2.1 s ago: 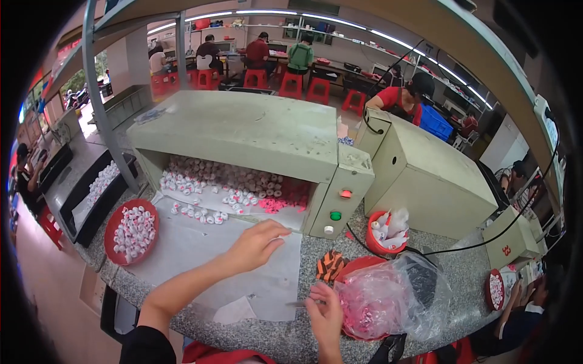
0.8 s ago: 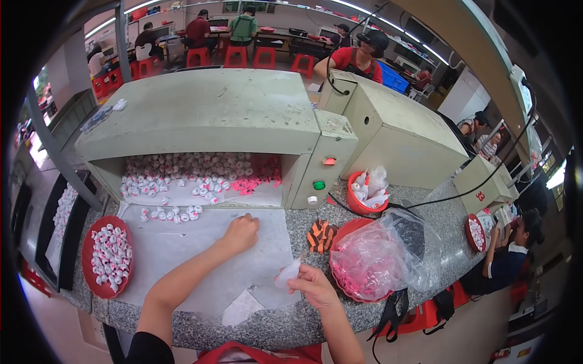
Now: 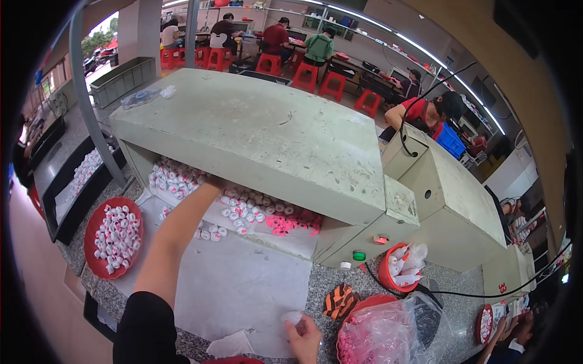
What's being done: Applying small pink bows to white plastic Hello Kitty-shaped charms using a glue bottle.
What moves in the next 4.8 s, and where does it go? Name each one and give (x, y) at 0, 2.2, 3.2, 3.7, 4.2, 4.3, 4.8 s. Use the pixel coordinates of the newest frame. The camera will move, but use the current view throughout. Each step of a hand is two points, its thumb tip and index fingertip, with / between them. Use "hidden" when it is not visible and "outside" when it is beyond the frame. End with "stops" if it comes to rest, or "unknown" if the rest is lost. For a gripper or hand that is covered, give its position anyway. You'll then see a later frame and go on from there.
translucent glue bottle: (292, 318) (311, 315) (307, 315) stops
bunch of white charms: (223, 200) hidden hidden (215, 227) hidden hidden hidden
right hand: (287, 322)/(293, 316) (306, 316)/(313, 312) (306, 320)/(312, 311) stops

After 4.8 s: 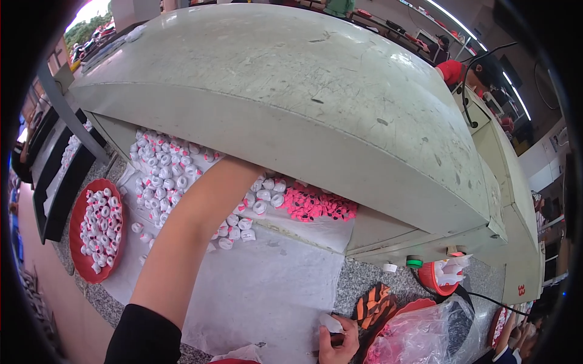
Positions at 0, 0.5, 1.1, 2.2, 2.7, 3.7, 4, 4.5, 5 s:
translucent glue bottle: (331, 324) (331, 323) (328, 322) (329, 309) (337, 317) (303, 334) (301, 340) (298, 353) outside
white Hello Kitty charm: hidden hidden hidden hidden hidden (178, 255) (188, 284) (230, 335) (224, 337)
handful of pink bows: (308, 204) (308, 204) (308, 204) (298, 298) (281, 324) stops
right hand: (327, 329)/(338, 317) (325, 325)/(338, 316) (320, 325)/(333, 317) (321, 314)/(335, 306) (329, 320)/(341, 314) (295, 339)/(304, 330) (293, 346)/(303, 336) (285, 361)/(301, 339) outside

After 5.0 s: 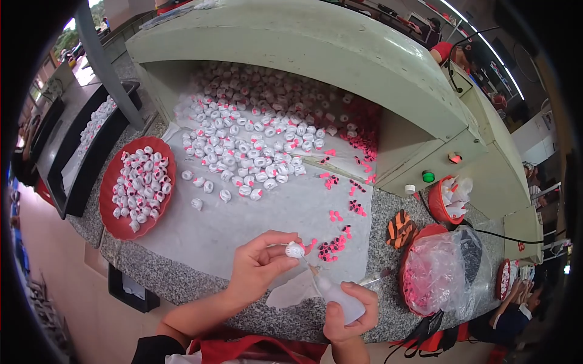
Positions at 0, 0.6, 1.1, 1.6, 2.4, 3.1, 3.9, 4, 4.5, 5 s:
translucent glue bottle: (341, 300) (330, 304) (329, 306) (326, 308) (331, 307) (330, 309) (335, 307) (335, 308) (340, 303) (322, 249)
white Hello Kitty charm: (294, 250) (293, 253) (293, 254) (293, 254) (293, 254) (292, 253) (292, 253) (292, 252) (295, 254) (270, 245)
left hand: (293, 261)/(295, 238) (291, 265)/(290, 241) (291, 266)/(291, 242) (290, 265)/(293, 244) (290, 266)/(291, 245) (289, 265)/(291, 243) (289, 266)/(291, 240) (289, 266)/(291, 239) (290, 267)/(293, 241) (269, 258)/(269, 237)
right hand: (326, 304)/(346, 285) (320, 301)/(334, 288) (315, 300)/(331, 288) (314, 302)/(327, 291) (317, 299)/(330, 289) (317, 300)/(329, 290) (323, 299)/(334, 289) (323, 300)/(333, 290) (333, 295)/(346, 282) (318, 249)/(324, 242)

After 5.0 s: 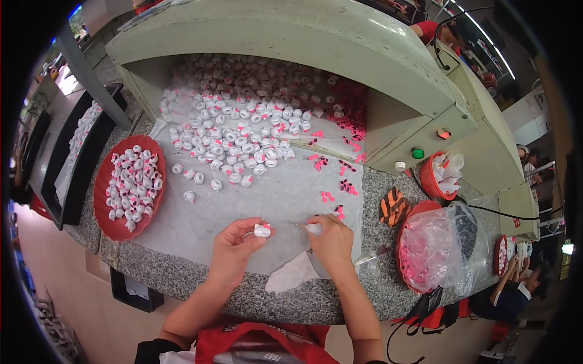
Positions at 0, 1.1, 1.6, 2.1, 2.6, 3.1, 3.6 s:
translucent glue bottle: (314, 229) (330, 260) (328, 253) (330, 258) (328, 260) (319, 258) (301, 250)
white Hello Kitty charm: (262, 230) (289, 239) (292, 244) (295, 249) (298, 250) (288, 252) (128, 189)
small pink bow: hidden (292, 257) (297, 246) (300, 251) (297, 247) (287, 246) hidden
left hand: (263, 243)/(260, 222) (288, 251)/(287, 231) (287, 257)/(290, 235) (291, 258)/(295, 240) (288, 258)/(290, 238) (281, 260)/(283, 246) (158, 196)/(150, 180)
right hand: (311, 230)/(316, 222) (298, 259)/(299, 250) (299, 250)/(306, 246) (300, 258)/(306, 248) (297, 262)/(305, 246) (290, 259)/(296, 246) (281, 249)/(286, 238)

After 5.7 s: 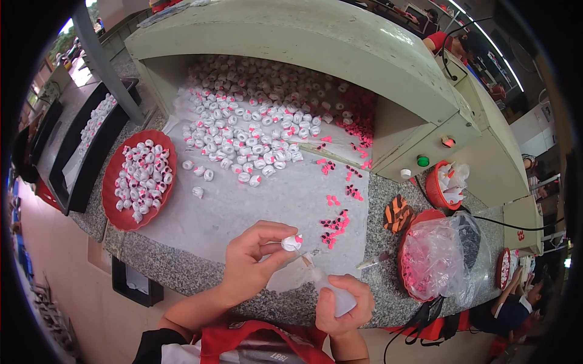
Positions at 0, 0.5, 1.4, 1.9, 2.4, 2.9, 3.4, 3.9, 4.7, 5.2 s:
translucent glue bottle: (335, 296) (338, 296) (333, 243) (353, 245) (333, 251) (331, 259) (332, 265) (326, 256) (309, 257) (313, 253)
white Hello Kitty charm: (291, 243) (287, 241) (281, 237) (288, 242) (282, 240) (293, 244) (298, 252) (295, 242) (277, 251) (164, 243)
small pink bow: hidden hidden hidden (332, 246) (322, 245) (294, 250) (303, 254) (294, 245) (279, 246) hidden
right hand: (320, 288)/(338, 278) (324, 287)/(341, 277) (329, 241)/(335, 236) (336, 240)/(335, 234) (323, 250)/(325, 243) (301, 252)/(308, 249) (303, 261)/(308, 250) (300, 253)/(307, 240) (281, 256)/(288, 246) (292, 249)/(298, 241)

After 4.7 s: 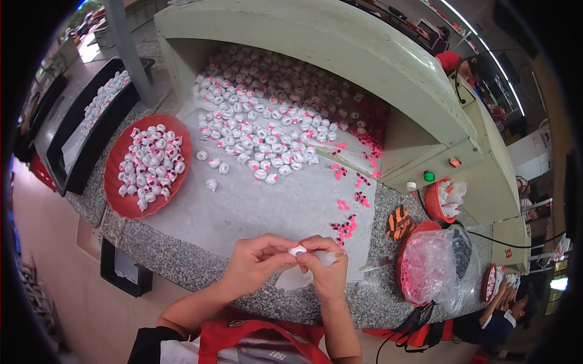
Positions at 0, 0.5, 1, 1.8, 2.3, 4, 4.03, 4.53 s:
translucent glue bottle: (325, 259) (326, 256) (354, 263) (358, 296) (353, 298) (352, 304) (352, 304) (362, 251)
white Hello Kitty charm: (297, 251) (200, 239) hidden hidden hidden hidden hidden hidden
white Hello Kitty charm: (211, 185) (211, 185) (211, 185) (321, 243) (320, 248) (315, 250) (315, 251) (303, 245)
left hand: (290, 258)/(293, 246) (227, 226)/(239, 217) (351, 248)/(367, 230) (315, 254)/(318, 231) (314, 257)/(317, 235) (309, 263)/(313, 239) (309, 263)/(313, 239) (297, 254)/(300, 233)
right hand: (298, 257)/(306, 247) (306, 250)/(312, 243) (334, 259)/(341, 250) (349, 295)/(365, 279) (340, 290)/(358, 280) (341, 298)/(350, 287) (341, 298)/(350, 286) (355, 247)/(358, 238)

